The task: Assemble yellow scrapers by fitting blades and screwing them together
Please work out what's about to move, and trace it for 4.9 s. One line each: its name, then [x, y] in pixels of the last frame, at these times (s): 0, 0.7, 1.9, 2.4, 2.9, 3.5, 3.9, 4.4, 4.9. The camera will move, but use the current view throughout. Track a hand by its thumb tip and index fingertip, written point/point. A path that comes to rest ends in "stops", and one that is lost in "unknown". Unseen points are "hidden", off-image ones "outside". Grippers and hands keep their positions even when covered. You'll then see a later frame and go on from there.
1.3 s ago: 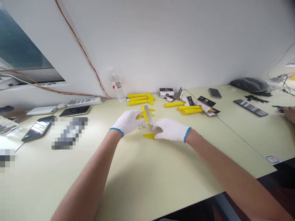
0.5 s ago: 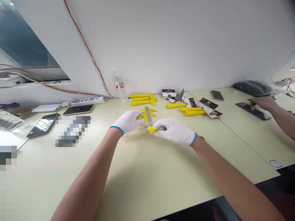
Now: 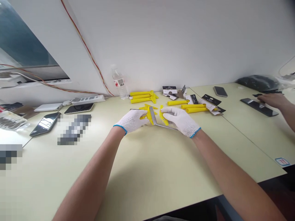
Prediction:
yellow scraper handle: [145, 117] [155, 120] [156, 122] [157, 122] [157, 122] [157, 119] [158, 123] [158, 123] [156, 123]
metal scraper blade: [153, 115] hidden [166, 120] hidden hidden [166, 118] [164, 120] [164, 121] [162, 118]
left hand: [148, 121]/[143, 121] [158, 124]/[154, 125] [160, 124]/[155, 126] [160, 125]/[155, 126] [162, 125]/[160, 126] [164, 117]/[155, 123] [162, 116]/[152, 122] [161, 116]/[153, 123] [159, 115]/[153, 123]
right hand: [257, 90]/[262, 98] [163, 118]/[165, 115] [165, 119]/[164, 115] [163, 119]/[164, 123] [164, 119]/[164, 124] [160, 122]/[163, 122] [161, 121]/[163, 124] [160, 121]/[163, 126] [160, 123]/[161, 127]

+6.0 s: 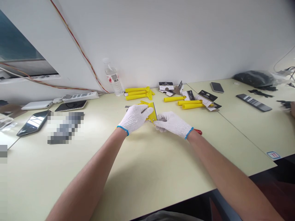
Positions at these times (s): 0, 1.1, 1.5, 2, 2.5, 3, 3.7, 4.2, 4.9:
yellow scraper handle: [149, 117] [149, 116] [150, 117] [149, 117] [148, 119] [146, 116] [134, 146] [134, 145] [139, 143]
yellow clamp plate: [153, 114] [152, 113] [153, 114] [153, 114] [153, 115] [151, 112] [155, 141] [155, 142] [153, 143]
metal scraper blade: [155, 112] [155, 112] [156, 112] [156, 113] [155, 114] [152, 113] [155, 140] stops
left hand: [151, 109]/[143, 117] [150, 108]/[153, 101] [152, 110]/[154, 102] [152, 110]/[153, 105] [151, 111]/[146, 117] [146, 112]/[145, 115] [148, 147]/[150, 148] [148, 146]/[150, 150] [142, 146]/[139, 146]
right hand: [154, 122]/[157, 128] [217, 105]/[203, 118] [281, 96]/[282, 111] [284, 92]/[268, 108] [294, 90]/[276, 122] [159, 109]/[155, 121] [274, 94]/[258, 118] [167, 112]/[165, 122] [158, 138]/[157, 139]

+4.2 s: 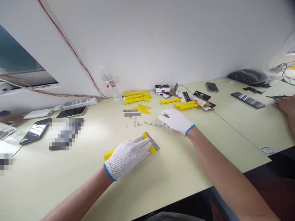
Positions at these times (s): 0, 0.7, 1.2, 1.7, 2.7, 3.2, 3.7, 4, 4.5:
yellow scraper handle: [132, 148] [137, 146] [132, 140] [127, 126] [122, 126] [137, 122] [138, 119] [142, 120] [143, 121]
metal scraper blade: [153, 142] [153, 142] [152, 140] [149, 137] [155, 127] [156, 118] [154, 117] [155, 118] [152, 119]
left hand: [146, 148]/[149, 152] [140, 148]/[137, 148] [135, 145]/[127, 143] [128, 128]/[129, 127] [130, 126]/[127, 127] [144, 123]/[138, 129] [144, 123]/[140, 125] [147, 124]/[140, 127] [148, 124]/[141, 128]
right hand: [163, 113]/[162, 123] [156, 140]/[155, 140] [154, 140]/[155, 141] [146, 148]/[151, 139] [152, 127]/[155, 127] [160, 111]/[158, 111] [248, 100]/[248, 113] [251, 90]/[235, 107] [176, 114]/[169, 118]

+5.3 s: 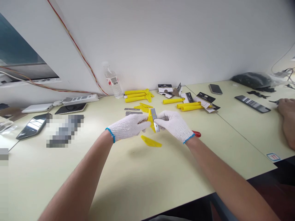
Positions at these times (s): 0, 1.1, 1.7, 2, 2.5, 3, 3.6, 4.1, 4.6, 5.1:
yellow scraper handle: [145, 120] [144, 120] [144, 121] [145, 121] [145, 123] [142, 119] [132, 114] [133, 115] [139, 119] [146, 122]
yellow clamp plate: [151, 142] [151, 142] [151, 142] [151, 142] [151, 142] [151, 142] [147, 143] [153, 117] [154, 115] [160, 118]
metal scraper blade: [155, 120] [155, 120] [155, 120] [155, 120] [158, 120] [154, 117] [142, 112] [142, 113] [149, 119] [156, 120]
left hand: [148, 125]/[144, 129] [144, 130]/[143, 131] [145, 131]/[143, 132] [145, 130]/[143, 132] [149, 127]/[144, 130] [146, 125]/[142, 128] [138, 118]/[133, 124] [137, 118]/[134, 124] [144, 123]/[142, 127] [152, 126]/[151, 128]
right hand: [159, 117]/[155, 121] [155, 121]/[155, 120] [157, 121]/[153, 119] [159, 117]/[154, 120] [249, 79]/[254, 92] [161, 113]/[161, 122] [149, 140]/[155, 142] [156, 117]/[150, 118] [163, 112]/[155, 116] [163, 116]/[161, 111]

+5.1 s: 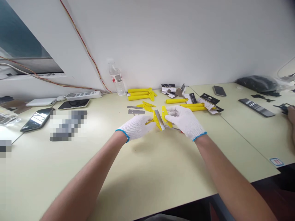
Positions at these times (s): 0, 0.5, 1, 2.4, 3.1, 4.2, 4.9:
yellow clamp plate: [166, 117] [162, 120] [162, 120] [162, 120] [163, 123] [162, 122] [161, 121]
metal scraper blade: [159, 120] [166, 125] hidden hidden hidden hidden [156, 113]
right hand: [167, 115]/[165, 110] [167, 116]/[164, 112] [165, 113]/[163, 114] [167, 109]/[163, 116] [164, 115]/[165, 122] [267, 86]/[261, 96] [179, 110]/[177, 121]

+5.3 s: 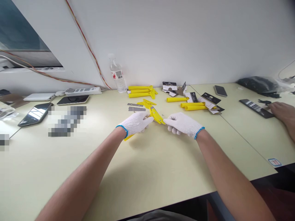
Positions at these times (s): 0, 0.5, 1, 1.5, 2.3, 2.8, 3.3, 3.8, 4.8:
yellow scraper handle: [146, 118] [146, 118] [147, 117] [147, 118] [149, 119] [152, 121] stops
yellow clamp plate: [157, 116] [156, 116] [156, 114] [156, 114] [160, 116] [162, 121] [161, 122] [160, 122] [158, 118]
metal scraper blade: [154, 111] hidden hidden hidden hidden [164, 119] [164, 120] [164, 120] [160, 116]
left hand: [154, 119]/[149, 124] [153, 120]/[149, 124] [154, 120]/[150, 124] [155, 119]/[150, 124] [157, 121]/[153, 125] [158, 125]/[152, 128] [156, 126]/[153, 130] [159, 121]/[151, 128] [156, 117]/[149, 125]
right hand: [171, 109]/[169, 122] [167, 115]/[169, 128] [166, 114]/[164, 126] [164, 116]/[165, 125] [167, 110]/[168, 118] [167, 111]/[167, 127] [165, 114]/[166, 127] [164, 114]/[163, 125] [161, 119]/[163, 126]

